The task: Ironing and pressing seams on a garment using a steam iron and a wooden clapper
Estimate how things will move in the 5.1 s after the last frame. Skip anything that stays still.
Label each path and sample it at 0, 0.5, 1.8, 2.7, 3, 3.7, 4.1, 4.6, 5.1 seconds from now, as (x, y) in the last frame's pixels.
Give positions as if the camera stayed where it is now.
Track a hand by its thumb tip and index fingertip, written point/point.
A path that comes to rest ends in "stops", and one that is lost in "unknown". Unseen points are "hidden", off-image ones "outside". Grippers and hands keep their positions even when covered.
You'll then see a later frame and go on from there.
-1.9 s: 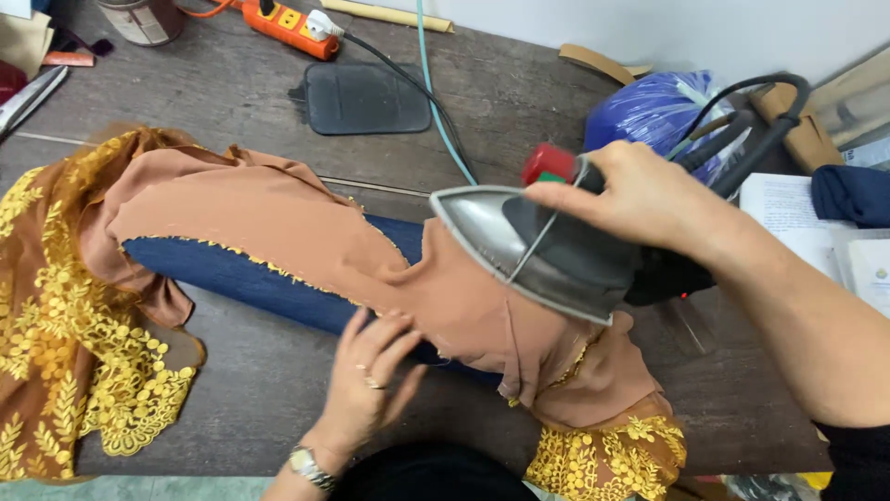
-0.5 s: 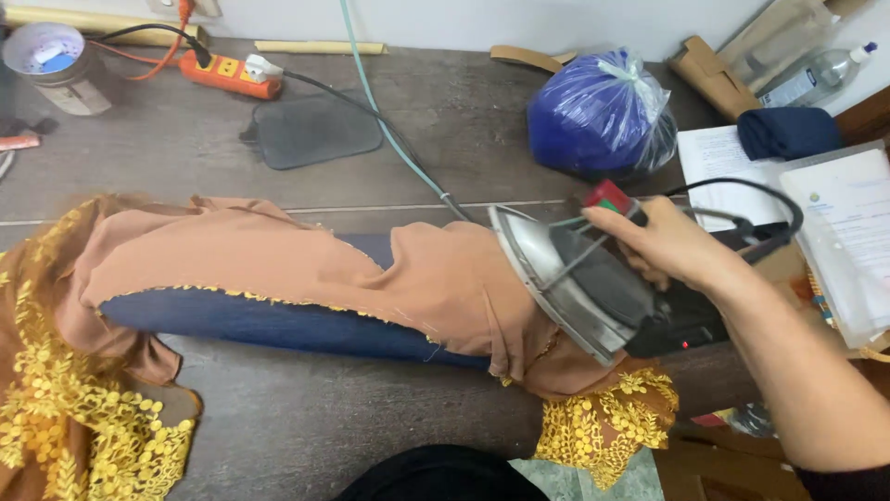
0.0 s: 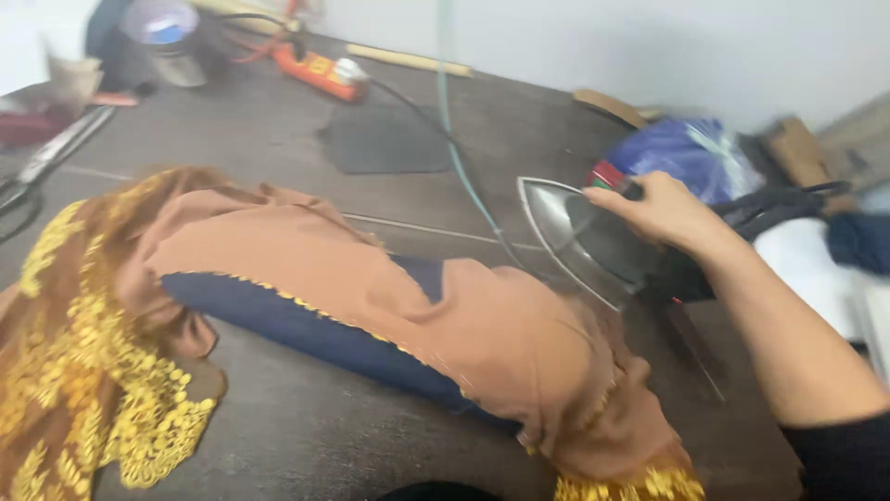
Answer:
black and silver steam iron: (612, 244) (393, 153) (389, 147) stops
tan garment with gold lace: (327, 278) (327, 278) (371, 280) (377, 286) (384, 286) (375, 272) (381, 272) (394, 282) (381, 294)
round magenta pressing cushion: hidden hidden hidden hidden hidden hidden hidden (448, 367) (420, 476)
right hand: (587, 199)/(624, 227) (358, 126)/(400, 142) (652, 397)/(654, 400) (597, 432)/(608, 432) (474, 482)/(472, 475) (540, 427)/(552, 418) (550, 461)/(568, 443) outside/(559, 464) (452, 483)/(471, 428)

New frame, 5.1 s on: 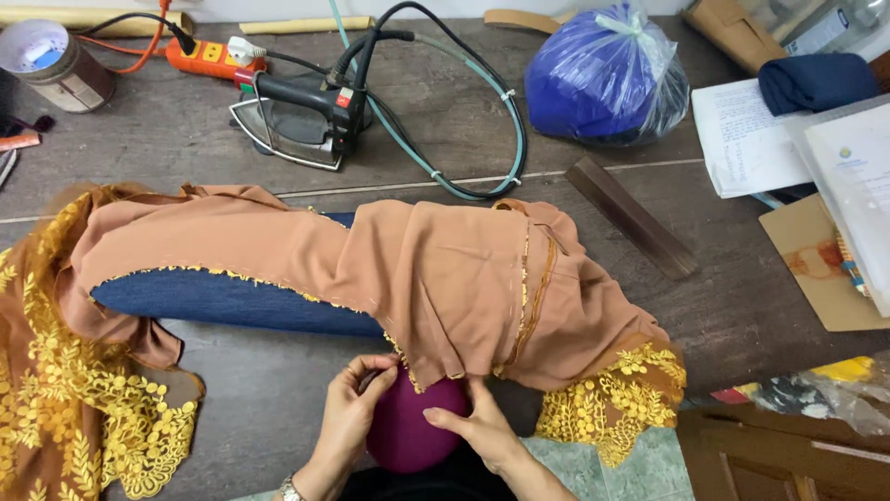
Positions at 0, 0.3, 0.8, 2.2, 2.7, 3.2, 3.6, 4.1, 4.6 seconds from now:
tan garment with gold lace: (320, 257) (320, 257) (313, 257) (320, 252) (323, 249) (346, 256) (330, 243) (339, 243) (326, 247)
round magenta pressing cushion: (414, 422) (403, 406) (408, 388) stops
left hand: (393, 371)/(393, 366) (387, 366)/(390, 355) (144, 242)/(123, 234) (66, 281)/(69, 296) (342, 221)/(347, 216) (371, 202)/(357, 208) (408, 197)/(393, 192) (516, 312)/(515, 246) (509, 306)/(487, 230)
right hand: (427, 412)/(442, 361) (422, 385)/(423, 360) (603, 244)/(587, 245) (574, 230)/(580, 251) (521, 200)/(516, 218) (541, 221)/(536, 236) (571, 242)/(573, 259) (512, 212)/(495, 204) (500, 213)/(482, 192)

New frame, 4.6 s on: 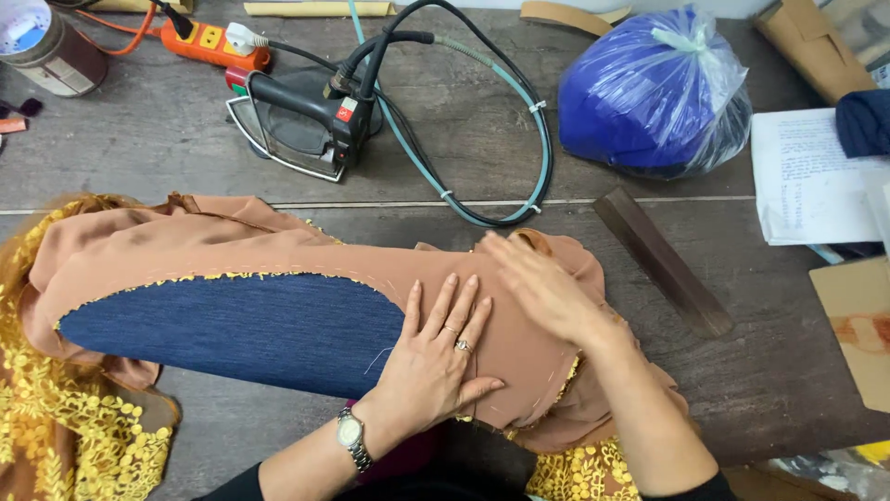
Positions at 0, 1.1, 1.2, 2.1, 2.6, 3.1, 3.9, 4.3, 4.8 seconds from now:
black and silver steam iron: (296, 125) (296, 125) (296, 125) (334, 142) (628, 311) (541, 292) (707, 373) (608, 377) (582, 414)
left hand: (504, 387)/(488, 297) (447, 309)/(437, 248) (393, 301)/(382, 257) (346, 305)/(340, 275) (393, 302)/(392, 275) (397, 301)/(397, 279) (369, 297)/(370, 267) (329, 286)/(331, 259) (328, 282)/(330, 259)
right hand: (506, 273)/(488, 241) (586, 262)/(584, 228) (531, 212)/(530, 182) (295, 98)/(334, 110) (612, 266)/(619, 280) (506, 250)/(553, 271) (702, 319)/(745, 377) (611, 332)/(646, 365) (569, 391)/(604, 408)

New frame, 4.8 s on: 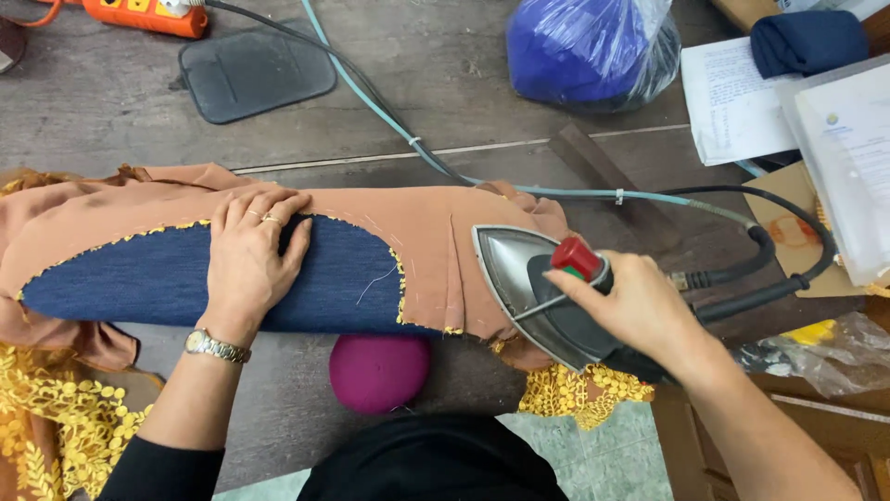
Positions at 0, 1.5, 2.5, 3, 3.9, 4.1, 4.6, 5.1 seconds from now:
black and silver steam iron: (563, 303) (301, 90) (248, 91) stops
tan garment with gold lace: (320, 206) (320, 206) (320, 206) (320, 206) (272, 199) (278, 197) stops
left hand: (309, 222)/(308, 200) (303, 224)/(300, 201) (166, 245)/(159, 220) (220, 245)/(206, 210) outside outside (156, 269)/(141, 215) (447, 271)/(437, 208)
right hand: (550, 278)/(582, 292) (245, 61)/(289, 66) (543, 170)/(539, 184) (584, 223)/(561, 234) (578, 182)/(601, 215) (575, 185)/(601, 214) (560, 198)/(556, 173) (492, 248)/(494, 203)

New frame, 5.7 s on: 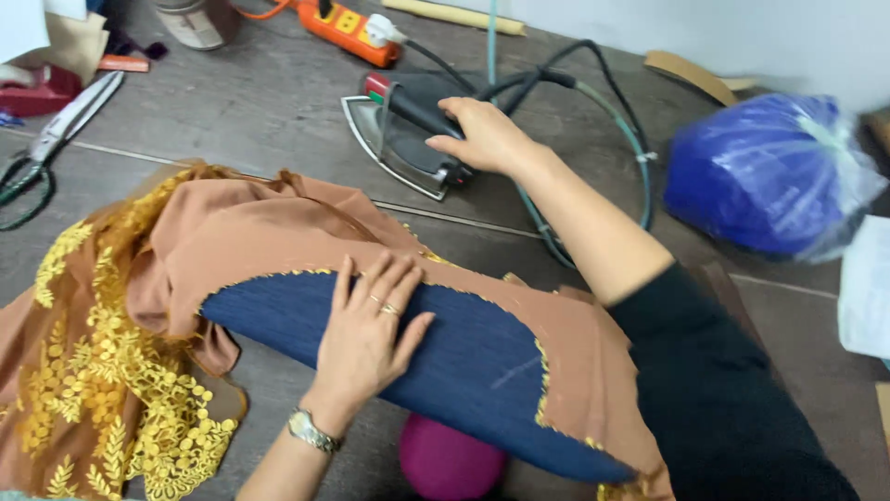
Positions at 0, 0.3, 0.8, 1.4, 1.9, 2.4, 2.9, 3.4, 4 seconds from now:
black and silver steam iron: (410, 135) (413, 138) (592, 236) (640, 408) (631, 464) outside (747, 439) (455, 147) (418, 131)
left hand: (432, 318)/(420, 270) (433, 313)/(417, 264) (434, 314)/(424, 271) (385, 295)/(384, 266) (380, 294)/(382, 268) (380, 297)/(382, 268) (384, 299)/(382, 269) (380, 297)/(380, 267) (374, 293)/(370, 258)
right hand: (432, 145)/(441, 107) (381, 118)/(408, 118) (572, 206)/(606, 226) (632, 381)/(671, 399) (616, 476)/(657, 472) outside (787, 422)/(823, 477) (428, 107)/(450, 119) (439, 121)/(450, 103)

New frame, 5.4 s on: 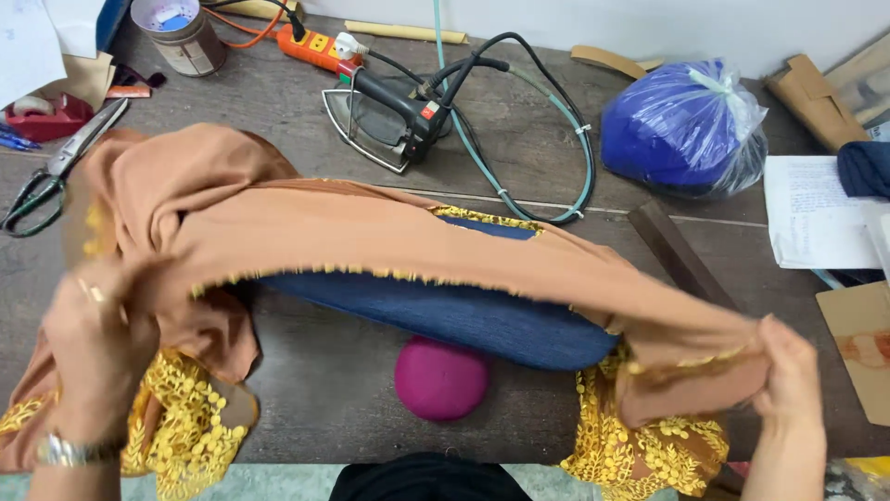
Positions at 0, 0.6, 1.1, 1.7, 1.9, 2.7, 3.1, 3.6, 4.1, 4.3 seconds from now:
tan garment with gold lace: (362, 244) (371, 258) (380, 251) (381, 251) (386, 247) (396, 246) (396, 246) (393, 257) (401, 248) (401, 248)
left hand: (122, 302)/(154, 252) (184, 341)/(205, 297) (169, 327)/(190, 290) (195, 318)/(211, 291) (169, 311)/(187, 280) (299, 298)/(296, 235) (397, 254)/(398, 215) (396, 255)/(396, 214) (401, 251)/(399, 212) (426, 251)/(425, 213)
right hand: (757, 320)/(750, 331) (718, 334)/(713, 341) (724, 322)/(726, 331) (598, 399)/(611, 371) (648, 421)/(641, 415) (628, 277)/(613, 256) (614, 254)/(585, 282) (634, 263)/(632, 279) (616, 244)/(614, 232) (531, 288)/(528, 238)

